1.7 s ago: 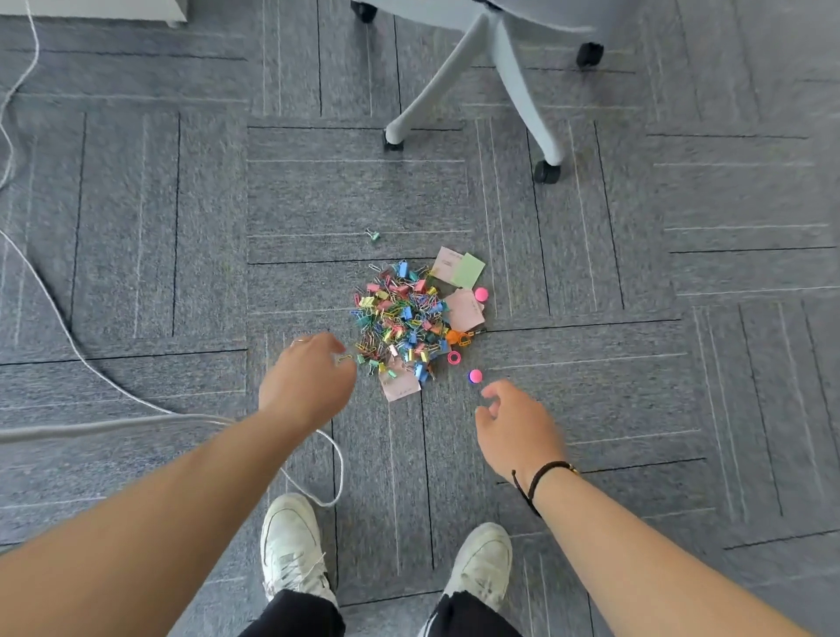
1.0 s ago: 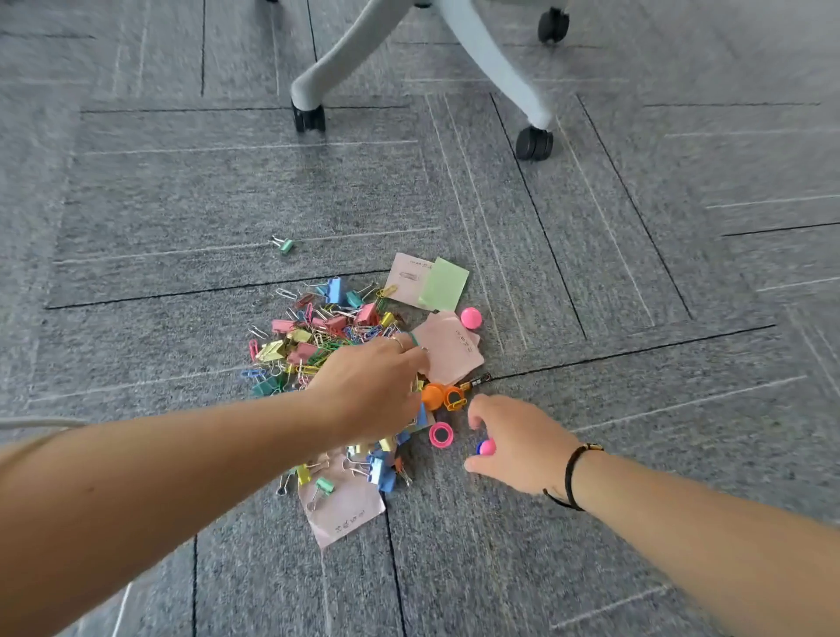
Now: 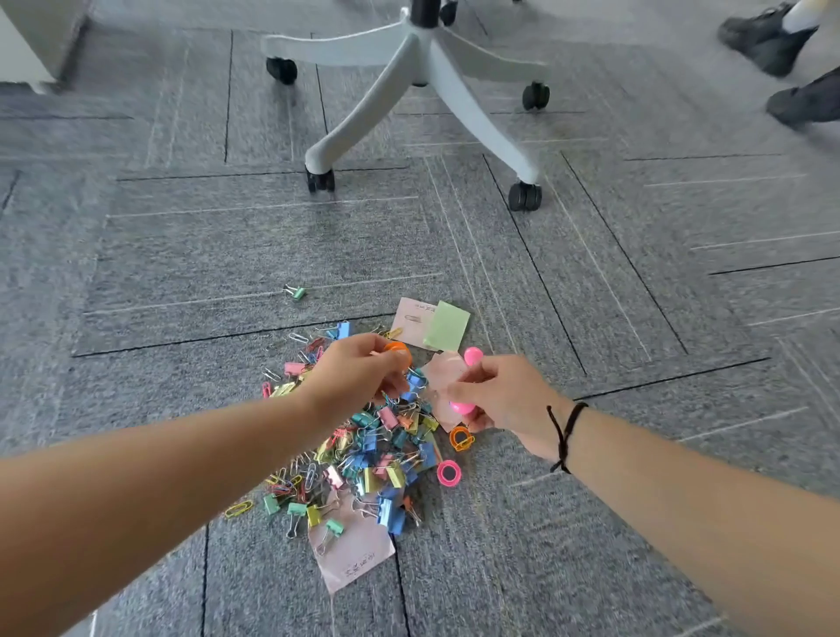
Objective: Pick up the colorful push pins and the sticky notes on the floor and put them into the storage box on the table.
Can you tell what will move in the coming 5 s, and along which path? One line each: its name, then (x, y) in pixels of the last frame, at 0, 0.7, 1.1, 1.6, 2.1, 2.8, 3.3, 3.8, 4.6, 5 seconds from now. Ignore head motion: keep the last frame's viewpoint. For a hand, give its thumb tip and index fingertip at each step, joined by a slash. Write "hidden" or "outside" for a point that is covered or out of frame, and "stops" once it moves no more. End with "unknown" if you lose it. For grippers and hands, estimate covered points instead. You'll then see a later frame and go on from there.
pink round push pin: (462, 406) (334, 403) (342, 408) (334, 403) (333, 403) (355, 425) (351, 419) (298, 390) (367, 427) (344, 403)
orange round push pin: (396, 351) (346, 380) (350, 383) (347, 381) (343, 379) (364, 400) (366, 391) (304, 362) hidden hidden
orange round push pin: (461, 439) (461, 439) (461, 445) (456, 442) (455, 450) (446, 483) (354, 398) (292, 371) (359, 404) (338, 383)
pink round push pin: (449, 473) (449, 473) (449, 473) (449, 473) (449, 473) (437, 486) (344, 398) (346, 400) (350, 403) (328, 389)
pink round push pin: (474, 356) (474, 356) (474, 356) (474, 356) (474, 356) (474, 356) (474, 367) (474, 379) (372, 389) (360, 375)
left hand: (403, 355)/(400, 366) (369, 351)/(374, 378) (365, 353)/(382, 380) (354, 334)/(371, 381) (352, 331)/(368, 376) (371, 340)/(396, 397) (371, 343)/(390, 389) (321, 339)/(334, 359) (387, 353)/(407, 395) (378, 368)/(376, 380)
right hand: (446, 397)/(458, 396) (464, 431)/(473, 424) (474, 448)/(467, 438) (448, 448)/(457, 441) (455, 453)/(452, 450) (440, 489)/(450, 483) (372, 397)/(395, 370) (478, 385)/(460, 378) (367, 409)/(373, 363) (452, 363)/(455, 363)

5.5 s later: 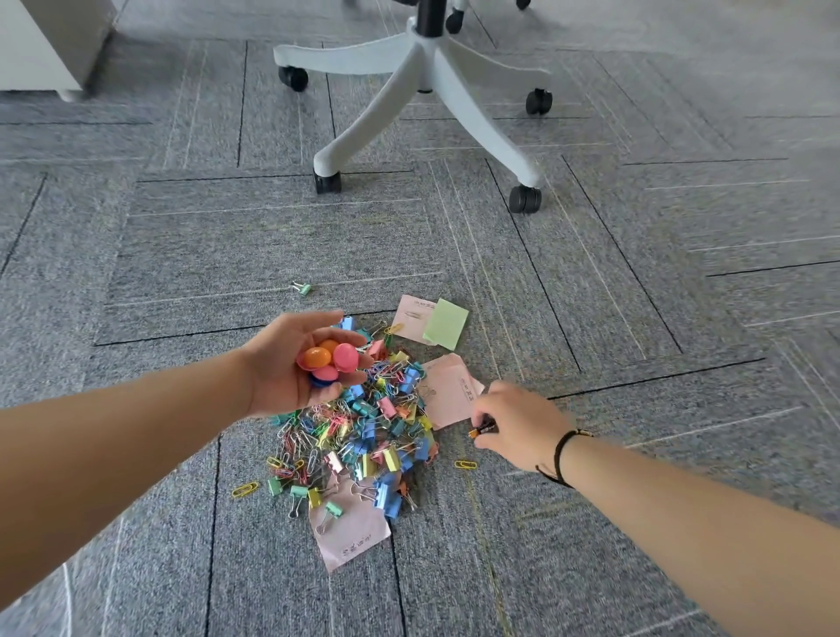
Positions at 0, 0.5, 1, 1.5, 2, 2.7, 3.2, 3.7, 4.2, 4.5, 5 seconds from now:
pink round push pin: (325, 373) (325, 375) (322, 380) (321, 383) (320, 380) (314, 384) (310, 382) (317, 384) (309, 385) (315, 385) (327, 379)
orange round push pin: (329, 349) (328, 351) (326, 355) (325, 357) (323, 354) (318, 359) (313, 355) (320, 357) (312, 357) (318, 356) (329, 351)
orange round push pin: (315, 357) (316, 358) (314, 365) (314, 367) (313, 363) (307, 368) (301, 366) (310, 367) (300, 367) (306, 367) (319, 362)
pink round push pin: (304, 364) (304, 362) (302, 369) (302, 371) (301, 368) (295, 371) (290, 370) (298, 371) (289, 372) (295, 372) (307, 367)
pink round push pin: (345, 356) (344, 358) (341, 364) (342, 366) (338, 363) (333, 368) (327, 364) (335, 367) (327, 368) (333, 368) (345, 362)
pink sticky note: (449, 390) (449, 390) (447, 391) (444, 388) (483, 387) (449, 386) (436, 333) (434, 341) (426, 339) (427, 342) (429, 316)
pink sticky note: hidden hidden hidden hidden (441, 380) (456, 358) hidden hidden hidden hidden hidden
green sticky note: (445, 323) (445, 323) (445, 323) (445, 323) (445, 323) (445, 323) (443, 314) (441, 305) (437, 306) (438, 310) hidden
left hand: (349, 324)/(366, 348) (340, 307)/(363, 350) (333, 306)/(356, 358) (336, 310)/(358, 360) (337, 308)/(357, 359) (328, 311)/(353, 363) (317, 306)/(348, 359) (323, 306)/(352, 361) (315, 306)/(346, 362) (322, 304)/(351, 361) (339, 306)/(362, 354)
right hand: (471, 437)/(474, 424) (474, 415)/(470, 420) (450, 390)/(476, 389) (447, 403)/(473, 394) (491, 392)/(497, 392) (448, 393)/(463, 380) (443, 339)/(457, 320) (433, 346)/(436, 300) (435, 348)/(448, 327) (433, 326)/(440, 326) (445, 311)/(463, 309)

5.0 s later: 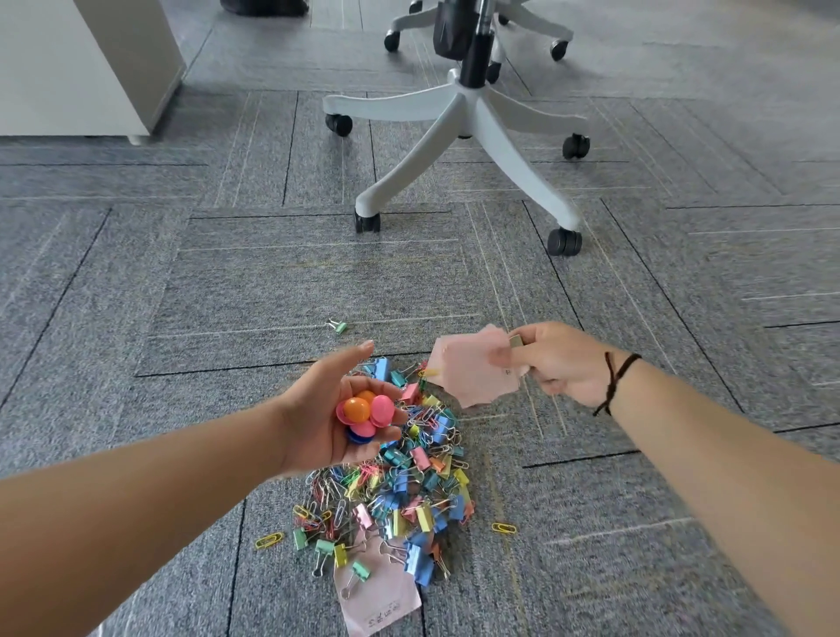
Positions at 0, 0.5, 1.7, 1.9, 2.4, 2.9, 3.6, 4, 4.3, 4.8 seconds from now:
pink round push pin: (364, 428) hidden hidden hidden hidden (317, 467) (315, 482) outside hidden hidden
orange round push pin: (366, 398) hidden hidden hidden hidden (330, 434) (325, 448) outside hidden hidden
orange round push pin: (356, 410) (365, 427) (320, 409) (356, 415) (358, 435) (313, 438) (311, 454) outside hidden hidden
pink round push pin: (344, 414) hidden hidden hidden hidden (296, 453) (293, 466) outside hidden hidden
pink round push pin: (382, 410) hidden hidden hidden (383, 459) (348, 439) (343, 458) (81, 126) hidden hidden
pink sticky note: (475, 368) (423, 402) (360, 368) (408, 379) (420, 436) (418, 594) outside hidden hidden hidden
green sticky note: hidden hidden (406, 356) (449, 373) hidden hidden hidden hidden hidden hidden
left hand: (380, 352)/(400, 402) (422, 411)/(415, 414) (367, 378)/(361, 380) (407, 390)/(402, 394) (419, 414)/(414, 430) (351, 388)/(376, 442) (354, 412)/(369, 451) outside/(87, 12) unknown
right hand: (487, 359)/(506, 357) (442, 389)/(446, 396) (502, 362)/(518, 364) (496, 407)/(498, 388) (424, 419)/(420, 419) (430, 568)/(410, 526) (420, 608)/(405, 576) (481, 427)/(449, 375) unknown

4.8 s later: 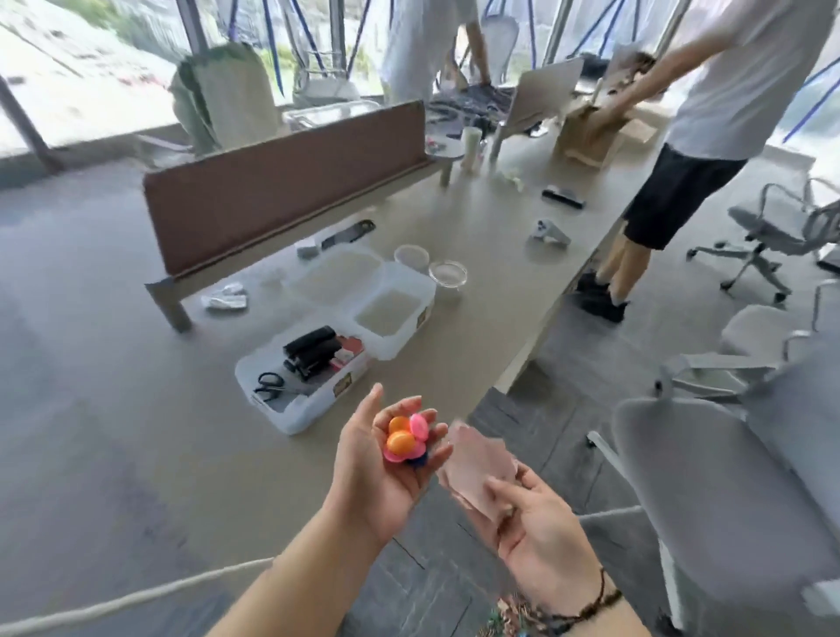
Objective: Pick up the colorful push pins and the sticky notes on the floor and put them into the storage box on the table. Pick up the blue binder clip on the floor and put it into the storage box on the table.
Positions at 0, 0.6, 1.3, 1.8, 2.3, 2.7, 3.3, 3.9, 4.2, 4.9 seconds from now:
pink round push pin: (415, 450) (262, 389) (243, 402) (261, 391) (268, 389) (267, 397) hidden hidden hidden hidden
orange round push pin: (399, 426) (240, 380) (217, 401) (239, 387) (247, 385) (246, 392) hidden hidden hidden hidden
orange round push pin: (400, 443) (247, 387) (227, 407) (246, 394) (253, 393) (253, 400) (299, 367) (331, 361) hidden hidden
pink round push pin: (392, 453) (241, 401) (228, 418) (247, 403) (253, 402) (252, 410) hidden hidden hidden hidden
pink round push pin: (419, 427) (256, 372) (231, 392) (252, 380) (261, 378) (259, 386) (309, 366) (321, 365) hidden hidden
pink sticky note: (478, 468) (335, 363) (270, 389) stops
left hand: (388, 388)/(422, 407) (216, 359)/(249, 359) (184, 386)/(220, 380) (212, 372)/(245, 369) (222, 369)/(254, 368) (221, 376)/(253, 375) (292, 337)/(308, 353) (290, 338)/(304, 350) (326, 360)/(338, 364) (503, 557)/(511, 578)
right hand: (484, 488)/(477, 459) (353, 358)/(346, 335) (272, 368)/(270, 357) (314, 373)/(298, 388) (299, 383)/(296, 391) (300, 385)/(280, 389) (325, 319)/(320, 323) (357, 325)/(351, 329) (401, 367)/(396, 370) outside

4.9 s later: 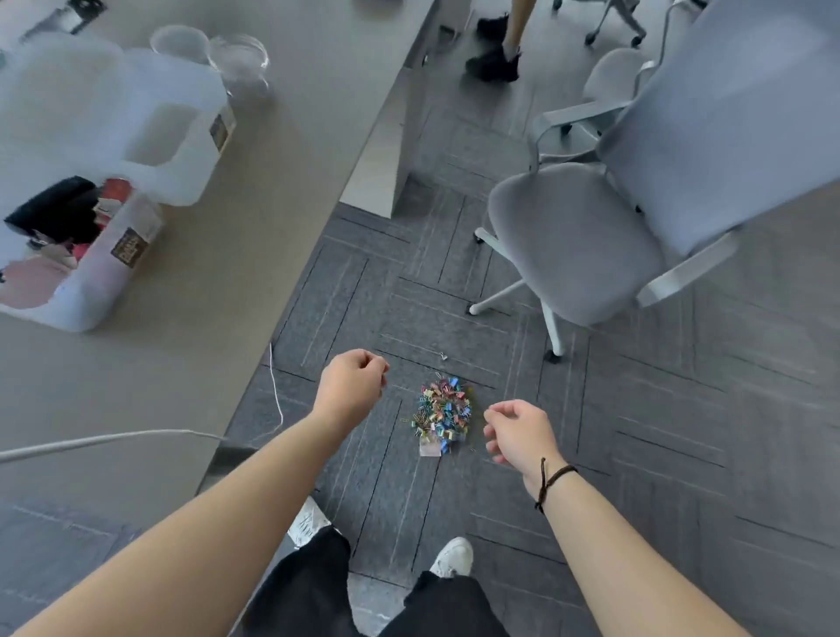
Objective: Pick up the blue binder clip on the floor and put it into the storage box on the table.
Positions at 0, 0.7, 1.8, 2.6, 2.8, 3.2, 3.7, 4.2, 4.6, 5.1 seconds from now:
pile of colorful binder clips: (442, 410) (442, 410) (445, 414) (452, 416) (453, 415) (454, 418) stops
left hand: (376, 361)/(387, 376) (425, 425)/(422, 433) (423, 452)/(435, 435) (436, 447)/(444, 423) (435, 434)/(437, 408) (432, 423)/(432, 404) (440, 436)/(437, 421) (439, 415)/(433, 416) (437, 416)/(435, 417) (429, 417)/(429, 414)
right hand: (493, 414)/(487, 417) (469, 452)/(468, 454) (450, 446)/(446, 439) (471, 433)/(466, 421) (465, 433)/(466, 421) (455, 425)/(460, 426) (445, 428)/(449, 426) (454, 428)/(455, 422) (452, 424)/(455, 418) (455, 418)/(459, 416)

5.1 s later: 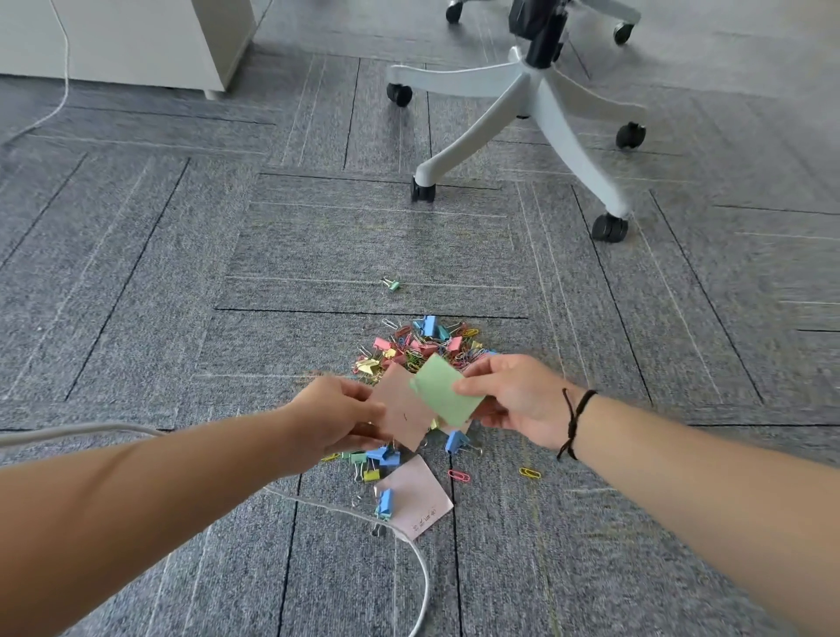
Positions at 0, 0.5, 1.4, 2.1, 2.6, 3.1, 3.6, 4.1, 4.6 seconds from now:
pink sticky note with writing: (415, 498) (415, 498) (415, 498) (415, 498) (415, 498) (406, 505) (446, 426) (423, 379) (422, 373)
pink sticky note: (400, 406) (400, 388) (384, 384) (393, 377) hidden hidden hidden hidden hidden
green sticky note: (446, 389) (399, 418) (382, 406) (396, 407) (360, 394) hidden hidden hidden (400, 392)
pink sticky note: (455, 426) (455, 426) (450, 420) (442, 402) (390, 398) (382, 408) (380, 395) (376, 389) (397, 368)
left hand: (381, 416)/(382, 411) (370, 426)/(374, 419) (352, 427)/(357, 415) (378, 432)/(387, 416) (370, 411)/(373, 404) (359, 416)/(358, 413) (353, 421)/(359, 407) (365, 418)/(374, 405) (389, 398)/(408, 398)
right hand: (452, 392)/(462, 381) (458, 393)/(463, 398) (468, 410)/(468, 411) (466, 398)/(470, 396) (426, 421)/(435, 428) (427, 510)/(427, 464) (457, 424)/(461, 422) (429, 385)/(444, 379) (403, 384)/(420, 378)

